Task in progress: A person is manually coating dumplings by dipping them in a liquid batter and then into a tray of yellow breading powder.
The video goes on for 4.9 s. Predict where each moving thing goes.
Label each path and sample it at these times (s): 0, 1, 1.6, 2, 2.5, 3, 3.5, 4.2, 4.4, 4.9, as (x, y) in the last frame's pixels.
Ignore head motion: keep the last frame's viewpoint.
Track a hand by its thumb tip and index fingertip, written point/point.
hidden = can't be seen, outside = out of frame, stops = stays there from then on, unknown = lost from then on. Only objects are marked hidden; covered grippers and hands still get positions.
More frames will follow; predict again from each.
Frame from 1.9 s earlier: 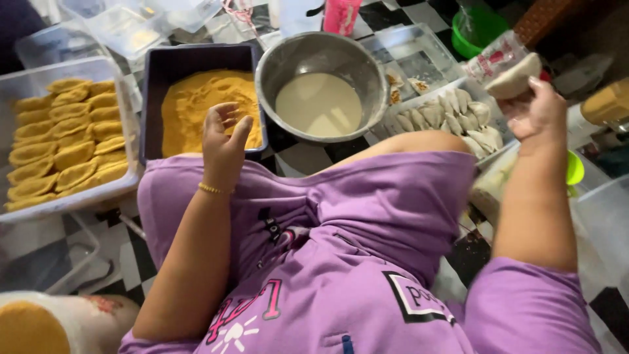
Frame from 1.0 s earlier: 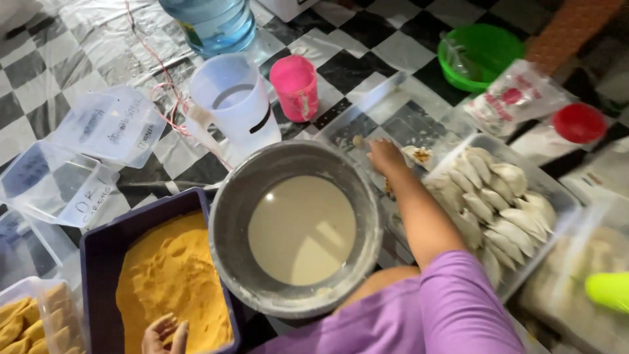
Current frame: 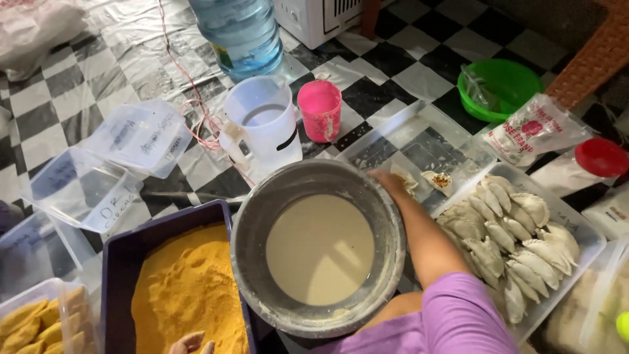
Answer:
small round dough ball: (360, 181) (303, 246) (292, 252) (279, 247) outside outside outside outside (158, 338) (105, 345)
left hand: (213, 346)/(201, 332) (205, 277)/(195, 275) (213, 278)/(202, 276) (224, 289)/(210, 283) (211, 288)/(222, 297) (217, 284)/(211, 293) (225, 289)/(220, 286) (183, 281)/(193, 275) (242, 299)/(228, 285) (175, 281)/(189, 278)
right hand: (373, 177)/(373, 174) (314, 236)/(307, 232) (302, 250)/(303, 238) (299, 232)/(303, 213) (206, 284)/(197, 284) (320, 241)/(320, 239) (315, 239)/(313, 233) (310, 245)/(306, 240) stops

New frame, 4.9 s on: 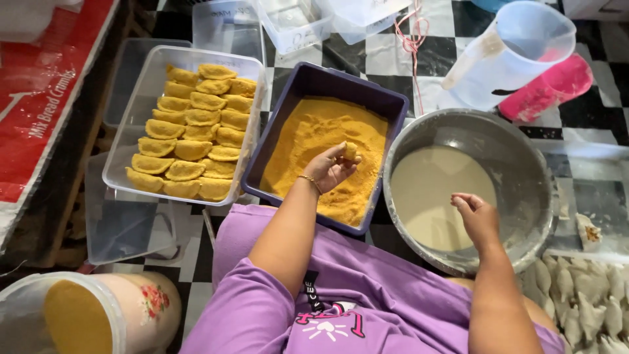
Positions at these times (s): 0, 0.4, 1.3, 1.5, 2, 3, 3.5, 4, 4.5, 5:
small round dough ball: (350, 151) (311, 117) (259, 72) (253, 80) stops
crescent dumpling: hidden hidden hidden hidden hidden outside (484, 184) (429, 200) (421, 200) (449, 177)
left hand: (346, 143)/(352, 149) (328, 159)/(327, 145) (216, 61)/(238, 61) (236, 78)/(237, 84) (420, 123)/(410, 123) (319, 151)/(313, 144) (322, 155)/(317, 150) (331, 157)/(327, 154) (329, 160)/(325, 157) (334, 163)/(330, 159)
right hand: (457, 200)/(454, 194) (456, 199)/(455, 195) (461, 200)/(456, 199) (461, 188)/(462, 185) (581, 252)/(590, 243) outside (474, 190)/(483, 184) (429, 193)/(430, 188) (425, 194)/(426, 197) (437, 176)/(446, 173)

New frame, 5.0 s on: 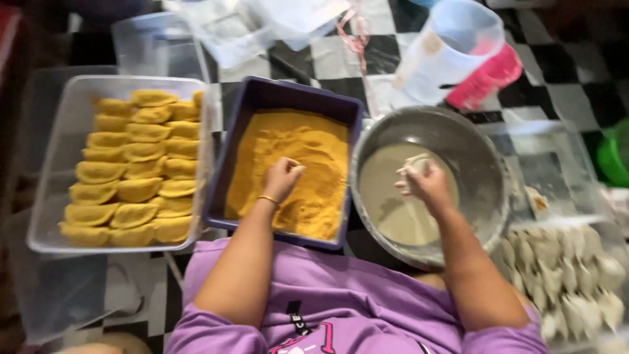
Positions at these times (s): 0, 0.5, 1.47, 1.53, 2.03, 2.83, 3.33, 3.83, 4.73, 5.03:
crescent dumpling: (415, 167) (439, 172) (317, 203) (318, 199) (317, 195) (315, 190) (286, 144) stops
crescent dumpling: hidden hidden hidden hidden hidden (447, 182) (407, 189) (426, 182) (439, 172) (456, 163)
left hand: (302, 169)/(297, 166) (305, 174)/(298, 171) (316, 194)/(313, 191) (321, 210)/(319, 197) (287, 166)/(271, 166) (322, 205)/(312, 193) (290, 152)/(276, 147) (289, 153)/(278, 148) (290, 155)/(285, 153) (295, 157)/(291, 154)
right hand: (404, 169)/(411, 164) (434, 176)/(444, 177) (332, 188)/(332, 182) (347, 190)/(347, 183) (527, 265)/(537, 260) (458, 197)/(462, 187) (412, 196)/(415, 182) (424, 184)/(425, 176) (437, 166)/(439, 163) (455, 175)/(456, 171)

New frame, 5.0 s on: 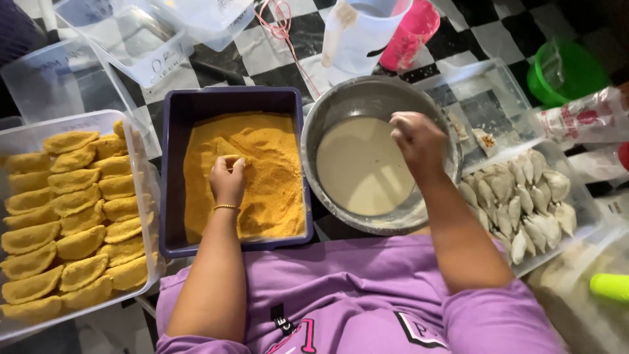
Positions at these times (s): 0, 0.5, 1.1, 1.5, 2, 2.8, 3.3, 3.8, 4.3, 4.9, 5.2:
crescent dumpling: (399, 126) (328, 165) (272, 193) (265, 184) (278, 187) (264, 141) (272, 135) stops
crescent dumpling: hidden hidden hidden hidden (506, 174) (369, 168) (378, 159) (387, 151) (358, 148) (282, 183) (280, 182)
left hand: (244, 161)/(239, 160) (277, 191)/(261, 179) (283, 208)/(274, 196) (249, 170)/(234, 179) (284, 194)/(266, 191) (259, 156)/(255, 153) (258, 164)/(251, 162) (271, 177)/(261, 175) (269, 186)/(249, 184) (294, 200)/(280, 187) (275, 181)/(261, 178)
right hand: (400, 138)/(400, 134) (333, 179)/(322, 159) (385, 151)/(383, 141) (472, 183)/(476, 179) (511, 175)/(519, 167) (369, 162)/(367, 156) (374, 165)/(367, 153) (382, 150)/(379, 136) (349, 166)/(351, 135) (354, 137)/(350, 131) (501, 163)/(506, 155)

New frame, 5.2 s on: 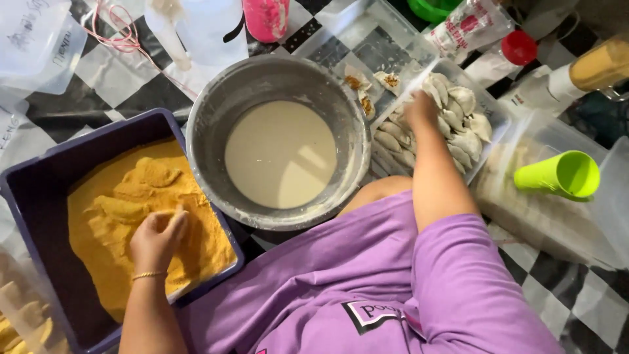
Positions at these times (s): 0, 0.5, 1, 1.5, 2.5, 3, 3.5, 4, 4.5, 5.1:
crescent dumpling: (196, 212) (192, 212) (192, 222) (127, 181) stops
crescent dumpling: hidden hidden (295, 128) (293, 152) (296, 124) (298, 131) (203, 197) (181, 224) stops
left hand: (184, 217)/(168, 219) (184, 222)/(176, 216) (204, 228)/(189, 235) (133, 205)/(100, 198) (154, 201)/(143, 199) (179, 204)/(172, 201) (204, 223)/(184, 228) (209, 225)/(194, 212) (156, 204)/(166, 208) (162, 208)/(154, 221)
right hand: (403, 104)/(405, 94) (408, 127)/(417, 120) (295, 135)/(295, 124) (291, 149)/(285, 145) (292, 136)/(298, 111) (295, 134)/(302, 112) (231, 191)/(217, 165) (231, 163)/(224, 155) (300, 136)/(299, 127) (297, 143)/(294, 135)

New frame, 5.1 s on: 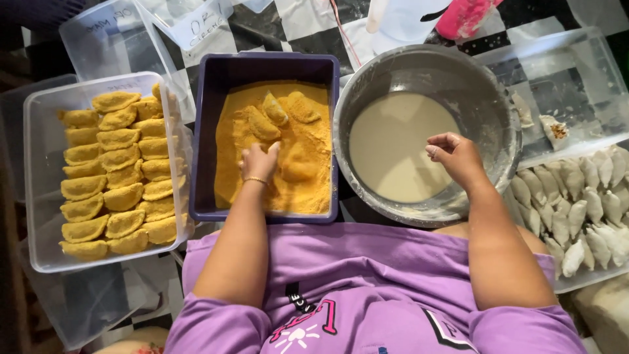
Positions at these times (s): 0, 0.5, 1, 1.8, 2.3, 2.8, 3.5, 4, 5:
crescent dumpling: (274, 109) (274, 109) (274, 109) (274, 109) (281, 109) (274, 114) (288, 141) (304, 145) (333, 158)
crescent dumpling: (300, 170) (299, 158) (298, 162) (224, 134) (236, 142) stops
left hand: (282, 145)/(268, 152) (298, 169)/(290, 156) (275, 138)/(277, 143) (265, 106)/(252, 110) (288, 126)/(273, 102) (286, 123)/(266, 103) (287, 140)/(275, 128) (299, 144)/(295, 128) (331, 156)/(330, 139)
right hand: (429, 150)/(430, 141) (422, 155)/(421, 148) (419, 157)/(419, 150) (411, 163)/(411, 144) (392, 152)/(409, 138) (417, 177)/(424, 161) (400, 157)/(401, 140) (408, 154)/(408, 144) (372, 160)/(351, 147)

